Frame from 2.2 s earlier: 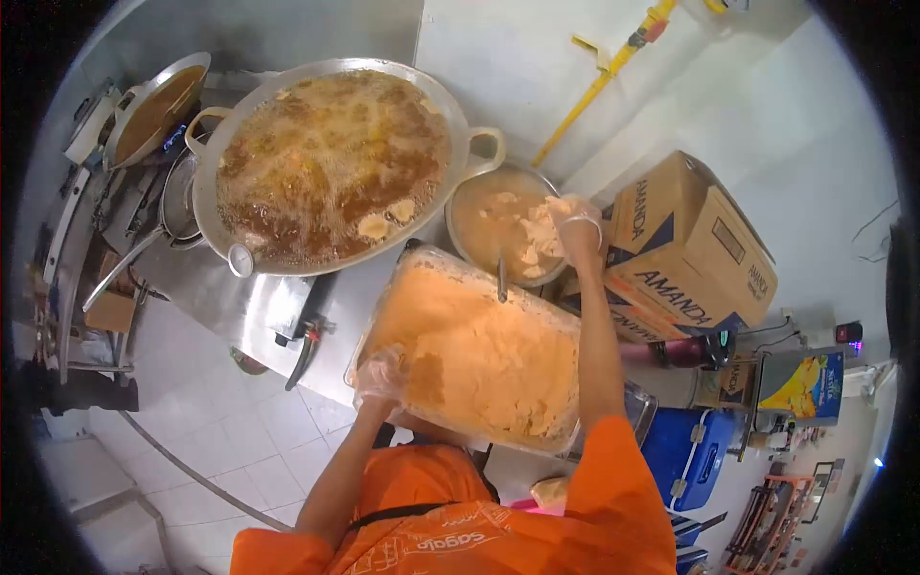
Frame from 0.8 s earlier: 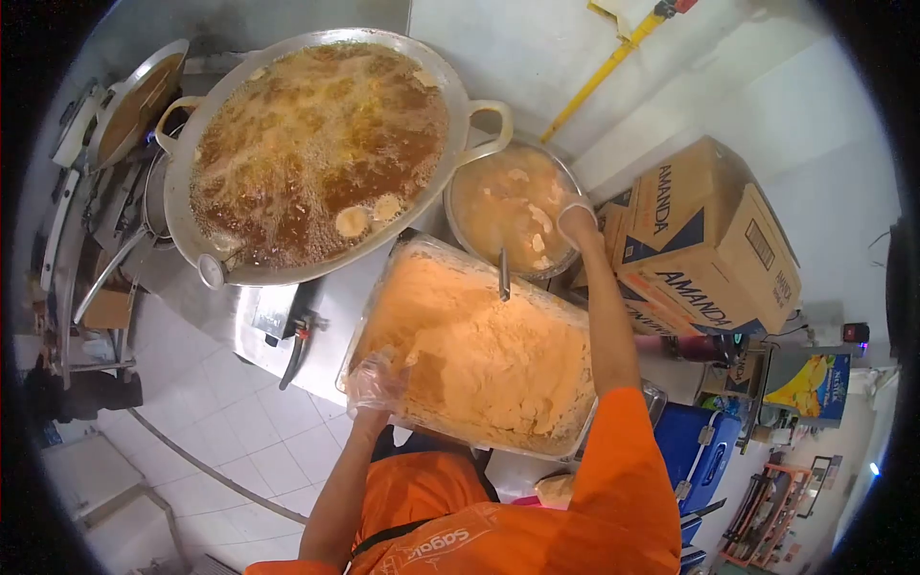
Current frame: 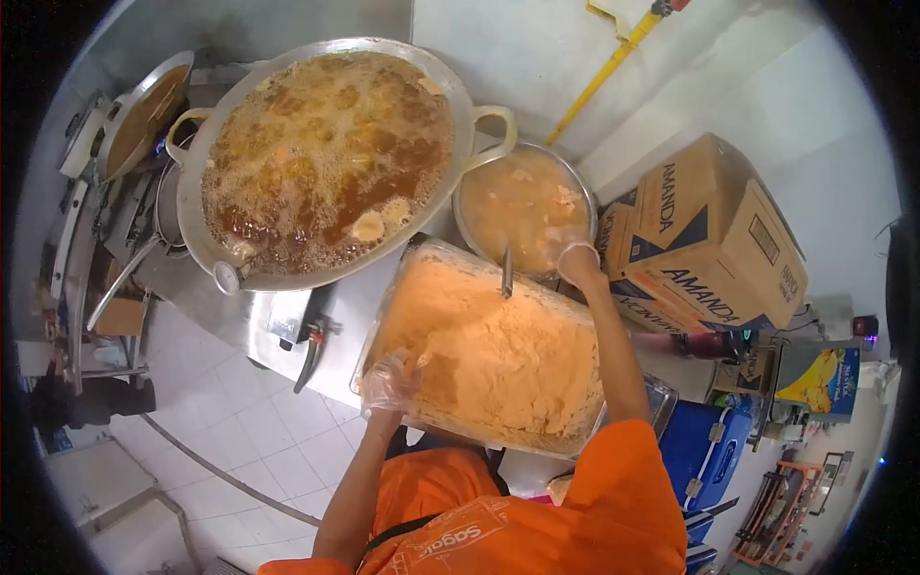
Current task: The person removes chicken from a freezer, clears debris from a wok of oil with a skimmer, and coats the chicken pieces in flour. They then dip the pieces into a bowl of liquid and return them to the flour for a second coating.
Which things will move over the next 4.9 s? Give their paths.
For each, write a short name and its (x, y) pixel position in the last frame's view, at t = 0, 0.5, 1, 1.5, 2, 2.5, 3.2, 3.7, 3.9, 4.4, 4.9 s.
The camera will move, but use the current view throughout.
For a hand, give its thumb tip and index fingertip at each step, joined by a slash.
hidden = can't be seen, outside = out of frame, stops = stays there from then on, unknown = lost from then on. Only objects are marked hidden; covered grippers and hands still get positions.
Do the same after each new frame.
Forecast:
small handful of coated chicken: hidden hidden hidden hidden hidden hidden (448, 343) (502, 359) (504, 332) (512, 341) (495, 332)
left hand: (414, 366)/(410, 351) (420, 358)/(407, 353) (421, 356)/(402, 356) (419, 353)/(407, 353) (418, 363)/(409, 357) (419, 364)/(412, 364) (421, 364)/(410, 358) (413, 359)/(409, 352) (413, 353)/(409, 348) (494, 393)/(491, 399) (480, 378)/(472, 397)
right hand: (554, 243)/(559, 241) (520, 170)/(522, 167) (562, 196)/(564, 195) (543, 400)/(552, 394) (565, 387)/(572, 378) (512, 399)/(522, 403) (439, 353)/(453, 351) (497, 345)/(501, 343) (500, 332)/(506, 317) (546, 330)/(508, 310) (525, 324)/(510, 306)

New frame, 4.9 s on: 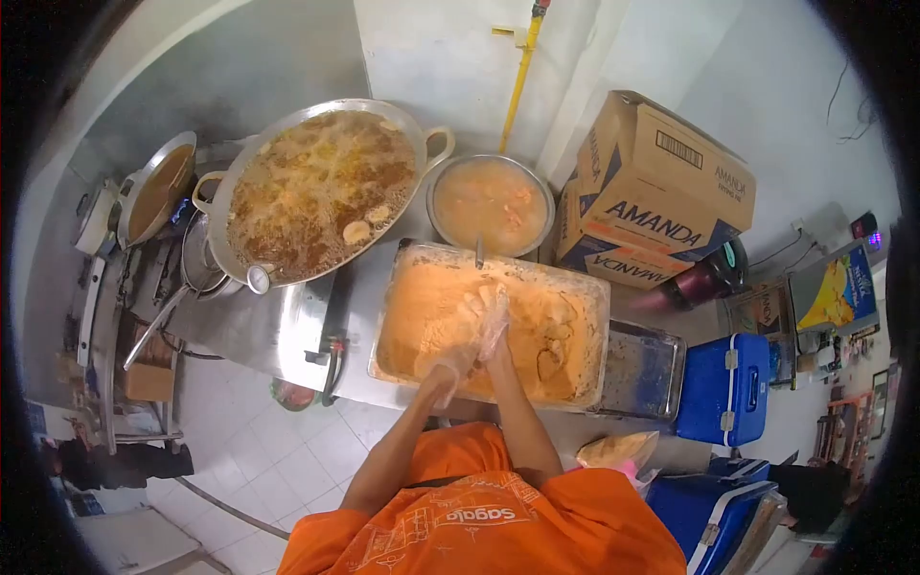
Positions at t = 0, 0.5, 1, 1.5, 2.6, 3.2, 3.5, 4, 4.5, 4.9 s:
metal mesh strainer: (479, 250) (479, 250) (479, 250) (491, 263) (482, 218) (482, 217) (485, 207) (495, 193) (498, 190) (488, 263)
small handful of coated chicken: (482, 302) (516, 251) (483, 195) hidden hidden hidden hidden hidden hidden hidden
scoop of battered chicken pieces: hidden hidden hidden hidden (487, 197) (486, 200) (489, 189) (500, 169) (507, 161) (496, 234)
left hand: (474, 339)/(473, 360) (419, 344)/(412, 344) (424, 341)/(413, 344) (422, 338)/(412, 346) (419, 342)/(413, 342) (417, 341)/(412, 345) (418, 340)/(411, 346) (421, 339)/(412, 347) (419, 348)/(411, 344) (429, 299)/(436, 298)
right hand: (502, 286)/(491, 281) (509, 244)/(510, 242) (470, 197)/(475, 200) (485, 248)/(495, 252) (484, 229)/(488, 237) (486, 231)/(485, 242) (492, 218)/(489, 229) (505, 213)/(498, 220) (507, 216)/(497, 220) (514, 312)/(509, 317)

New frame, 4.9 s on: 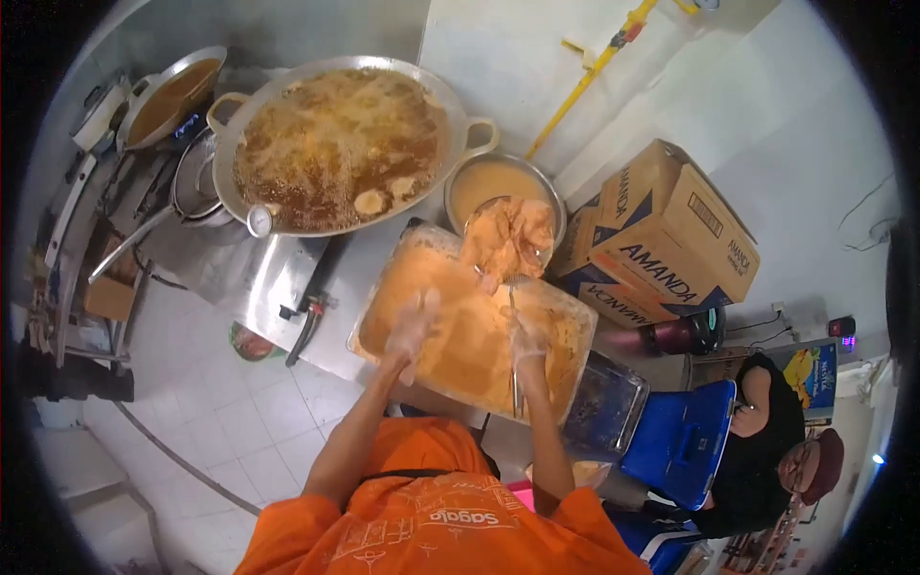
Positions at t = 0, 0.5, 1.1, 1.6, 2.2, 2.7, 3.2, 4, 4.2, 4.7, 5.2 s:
metal mesh strainer: (510, 270) (494, 312) (546, 190) (552, 242) (526, 247) (513, 245) (495, 214) (515, 234) stops
scoop of battered chicken pieces: (507, 239) (465, 314) stops
scoop of battered chicken pieces: hidden hidden hidden hidden hidden hidden (483, 193) (501, 204) (506, 205) (508, 212) (510, 217)
left hand: (433, 287)/(436, 287) (439, 301)/(429, 292) (400, 320)/(398, 312) (401, 319)/(394, 317) (408, 320)/(398, 316) stops
right hand: (515, 322)/(507, 325) (492, 390)/(497, 378) (545, 234)/(550, 232) (561, 270)/(566, 270) (533, 244)/(532, 256) (521, 238)/(516, 254) (510, 232)/(507, 242) (528, 249)/(521, 260) (526, 253)/(519, 258) (525, 269)/(517, 280) (516, 277)/(514, 290)

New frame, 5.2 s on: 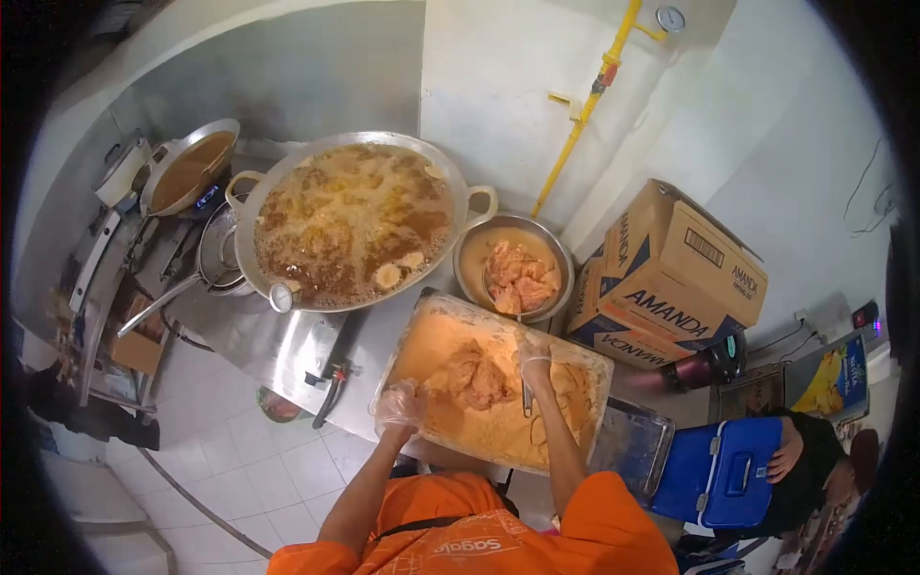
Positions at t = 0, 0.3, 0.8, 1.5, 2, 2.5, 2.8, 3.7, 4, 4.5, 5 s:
metal mesh strainer: (519, 299) (520, 304) (512, 336) (530, 351) (559, 282) (515, 273) (507, 284) (511, 294) (518, 292) (530, 293) (517, 305)
scoop of battered chicken pieces: (519, 277) (519, 270) (513, 313) (469, 390) stops
scoop of battered chicken pieces: hidden hidden hidden hidden hidden (492, 263) (489, 279) (497, 269) (508, 262) (522, 261) (511, 273)
left hand: (426, 381)/(412, 386) (426, 384)/(412, 388) (445, 359)/(429, 343) (426, 382)/(416, 365) (426, 382)/(414, 378) (427, 384)/(415, 383) (430, 385)/(416, 380) (433, 389)/(412, 381) (433, 386)/(411, 380) (438, 383)/(426, 371) (463, 392)/(444, 361)
right hand: (528, 337)/(526, 349) (525, 335)/(527, 344) (525, 390)/(525, 386) (535, 428)/(537, 414) (545, 305)/(550, 303) (524, 296)/(523, 298) (516, 303)/(519, 310) (511, 302)/(510, 303) (519, 305)/(517, 306) (529, 311)/(524, 307) (519, 324)/(520, 331)

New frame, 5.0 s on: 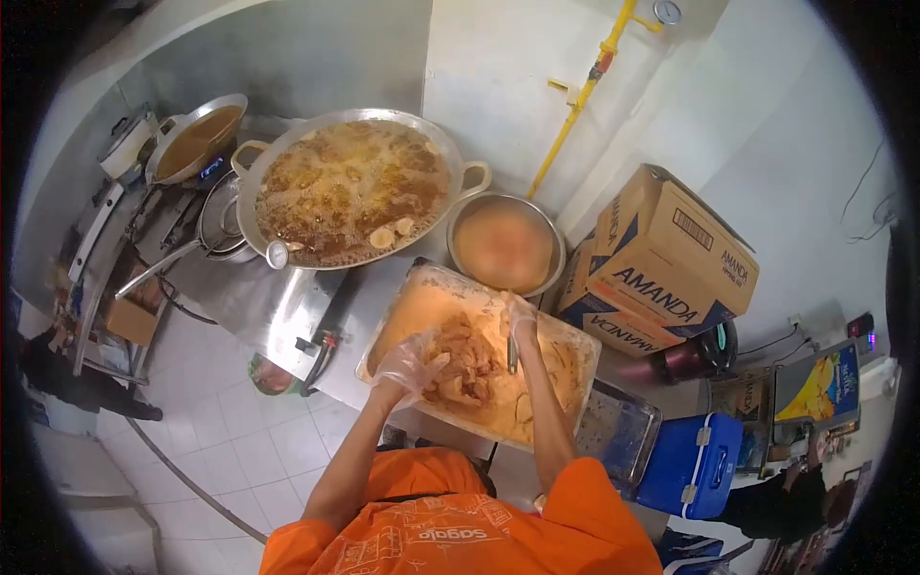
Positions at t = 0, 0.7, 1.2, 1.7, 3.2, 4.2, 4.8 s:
metal mesh strainer: (507, 279) (493, 341) (526, 243) (528, 253) (513, 258) (497, 285) (497, 285)
scoop of battered chicken pieces: (505, 252) (461, 363) (458, 359) (458, 359) (458, 359) hidden hidden
left hand: (448, 357)/(432, 326) (433, 343)/(429, 348) (412, 350)/(403, 349) (420, 351)/(401, 343) (433, 329)/(418, 306) (433, 350)/(428, 345) (540, 346)/(547, 340)
right hand: (509, 298)/(509, 305) (495, 419)/(504, 404) (542, 292)/(546, 283) (550, 285)/(552, 290) (511, 324)/(510, 319) (534, 384)/(542, 376) (522, 371)/(523, 363)

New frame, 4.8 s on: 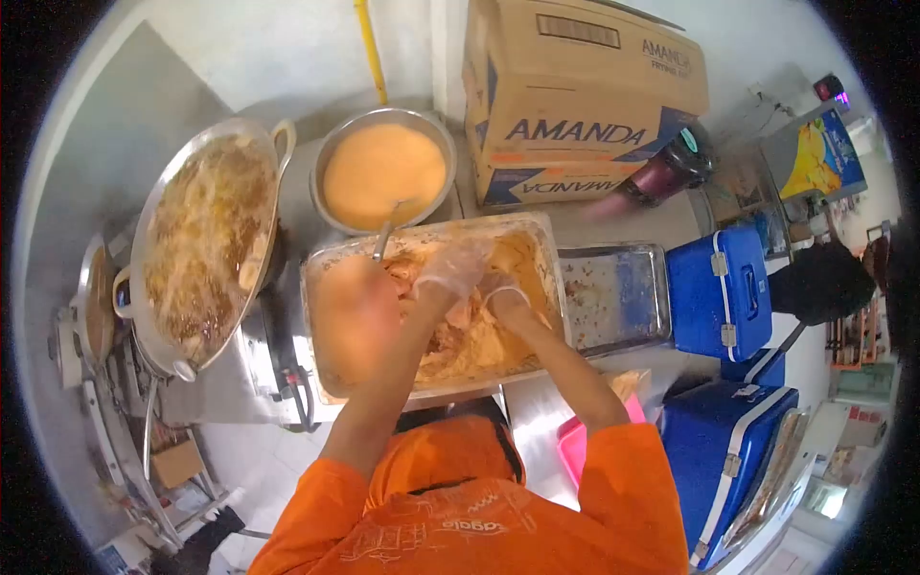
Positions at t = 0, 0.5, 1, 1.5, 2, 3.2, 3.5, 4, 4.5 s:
metal mesh strainer: (391, 223) (391, 223) (391, 223) (391, 223) (391, 223) (373, 186) (336, 190) (400, 172) (360, 176)
few coated chicken pieces: hidden (530, 320) (503, 262) (510, 258) (420, 195) (407, 163) (358, 167) (407, 153) (369, 163)
left hand: (473, 264)/(478, 251) (498, 265)/(499, 256) (413, 319)/(411, 312) (353, 347)/(351, 346) (357, 353)/(350, 344) (353, 348)/(348, 346) stops
right hand: (485, 279)/(481, 269) (519, 319)/(531, 301) (500, 260)/(506, 252) (498, 260)/(509, 258) (411, 178)/(423, 171) (395, 185)/(397, 198) (378, 182)/(377, 195) (404, 184)/(409, 192) (394, 199)/(397, 207)

